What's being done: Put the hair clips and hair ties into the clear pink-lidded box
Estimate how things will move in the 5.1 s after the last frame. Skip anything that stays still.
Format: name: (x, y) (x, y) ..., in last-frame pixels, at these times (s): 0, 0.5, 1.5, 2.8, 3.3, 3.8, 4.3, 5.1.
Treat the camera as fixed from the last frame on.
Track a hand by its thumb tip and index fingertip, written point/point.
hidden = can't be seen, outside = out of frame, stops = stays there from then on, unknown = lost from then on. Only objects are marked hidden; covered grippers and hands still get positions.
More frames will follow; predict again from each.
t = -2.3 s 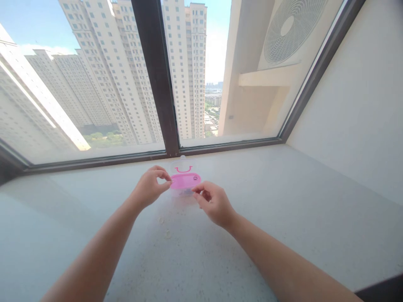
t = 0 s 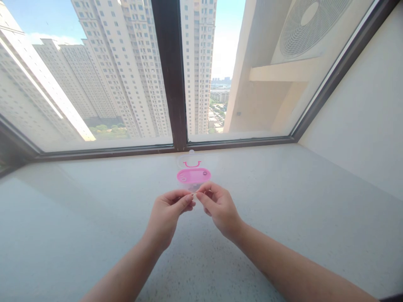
left hand: (195, 195)/(194, 197) (198, 199)/(195, 203) (202, 177)/(199, 182) (202, 175)/(202, 179) (199, 167)/(198, 165) (170, 155)/(176, 163) (193, 178)/(188, 174) (193, 177)/(192, 175)
right hand: (197, 193)/(199, 197) (197, 194)/(198, 198) (218, 172)/(216, 177) (215, 174)/(214, 179) (214, 174)/(213, 174) (200, 189)/(211, 165) (193, 193)/(196, 168) (193, 196)/(191, 175)

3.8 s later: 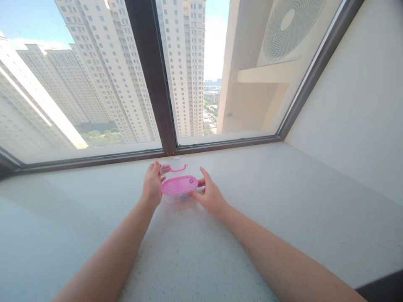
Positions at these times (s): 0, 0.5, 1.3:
left hand: (158, 160)/(165, 168) (181, 183)/(176, 179) (181, 182)/(182, 179)
right hand: (190, 193)/(201, 168) (181, 198)/(184, 172) (182, 201)/(180, 179)

